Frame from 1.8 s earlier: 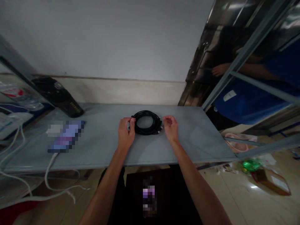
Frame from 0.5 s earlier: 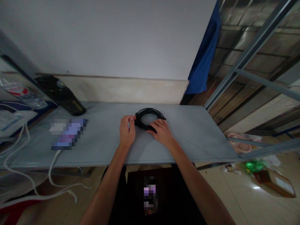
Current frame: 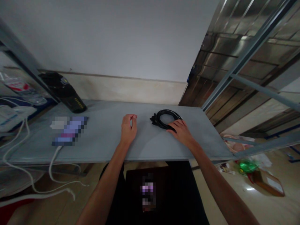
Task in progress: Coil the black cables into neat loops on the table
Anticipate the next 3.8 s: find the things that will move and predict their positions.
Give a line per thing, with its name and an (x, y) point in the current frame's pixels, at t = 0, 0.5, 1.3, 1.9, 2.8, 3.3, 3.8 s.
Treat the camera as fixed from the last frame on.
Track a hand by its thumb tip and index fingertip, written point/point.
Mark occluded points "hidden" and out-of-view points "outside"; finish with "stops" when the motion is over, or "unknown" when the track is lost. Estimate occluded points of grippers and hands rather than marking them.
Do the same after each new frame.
black cable: (167, 119) (170, 120) (170, 120) (170, 120) (170, 120) (170, 120) (173, 121)
left hand: (135, 117)/(137, 118) (135, 117)/(136, 117) (135, 116)/(136, 117) (138, 118)/(139, 118) (139, 119)/(140, 119) (141, 120)/(142, 123) (129, 133)/(132, 138)
right hand: (166, 131)/(166, 127) (181, 126)/(175, 125) (183, 127)/(177, 125) (156, 185)/(152, 179) (160, 184)/(158, 184) (167, 133)/(173, 120) (172, 128)/(174, 130)

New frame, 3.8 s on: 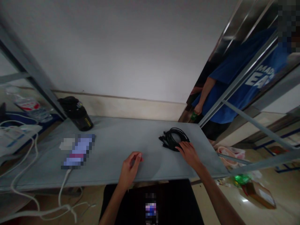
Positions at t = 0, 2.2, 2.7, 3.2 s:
black cable: (176, 138) (181, 186) (178, 173) (166, 171)
right hand: (177, 146)/(177, 147) (219, 182)/(206, 178) (280, 185)/(271, 187) unknown

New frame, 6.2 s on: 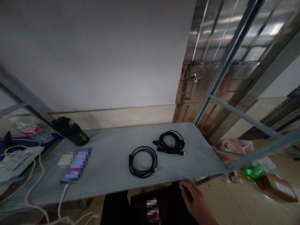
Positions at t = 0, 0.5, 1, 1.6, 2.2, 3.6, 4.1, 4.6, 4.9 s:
black cable: (143, 162) (143, 162) (143, 162) (139, 155) (135, 152) stops
black cable: hidden hidden hidden hidden hidden (189, 167) (168, 171) (167, 177) (146, 190)
right hand: (182, 188)/(178, 186) (166, 153)/(168, 148) (166, 152)/(168, 149) (167, 152)/(168, 149) (169, 151)/(168, 149) (232, 193)/(212, 192) (247, 185)/(231, 183) (216, 187)/(202, 187) (160, 209)/(151, 208)

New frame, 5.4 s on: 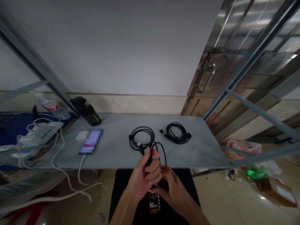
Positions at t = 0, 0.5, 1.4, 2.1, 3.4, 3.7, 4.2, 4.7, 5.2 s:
black cable: (154, 159) (144, 135) (143, 136) stops
left hand: (151, 148)/(159, 157) (140, 135)/(139, 136) (148, 147)/(149, 142) (145, 145)/(147, 140) (141, 149)/(136, 143) (141, 149)/(138, 145) stops
right hand: (151, 188)/(154, 176) (147, 149)/(147, 148) (152, 145)/(150, 137) (168, 141)/(171, 133) (176, 142)/(176, 142) stops

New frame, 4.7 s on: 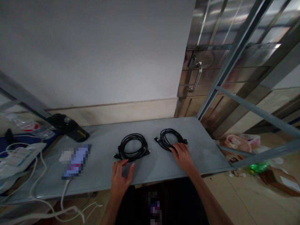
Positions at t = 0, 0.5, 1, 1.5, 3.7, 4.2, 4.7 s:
black cable: (171, 139) (171, 139) (171, 139) (171, 140) (148, 169) (148, 169) (154, 171)
right hand: (170, 149)/(171, 148) (171, 149)/(170, 148) (171, 150)/(171, 148) (173, 149)/(172, 148) (163, 180)/(158, 172) (215, 159)/(209, 162) (191, 177)/(181, 171)

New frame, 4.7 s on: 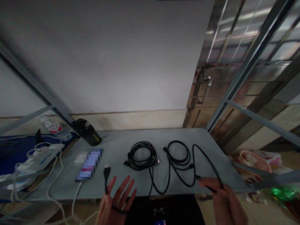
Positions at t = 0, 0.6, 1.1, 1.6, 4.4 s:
black cable: (166, 181) (149, 180) (142, 151) (141, 155) hidden
black cable: (179, 154) (179, 154) (179, 154) (180, 154) (148, 160)
left hand: (107, 192)/(115, 176) (136, 181)/(147, 176) (127, 148)/(138, 152) (133, 158)/(129, 154) (128, 156)/(138, 166)
right hand: (207, 191)/(196, 184) (156, 199)/(150, 201) (170, 170)/(170, 159) (175, 163)/(175, 162) (142, 189)/(142, 180)

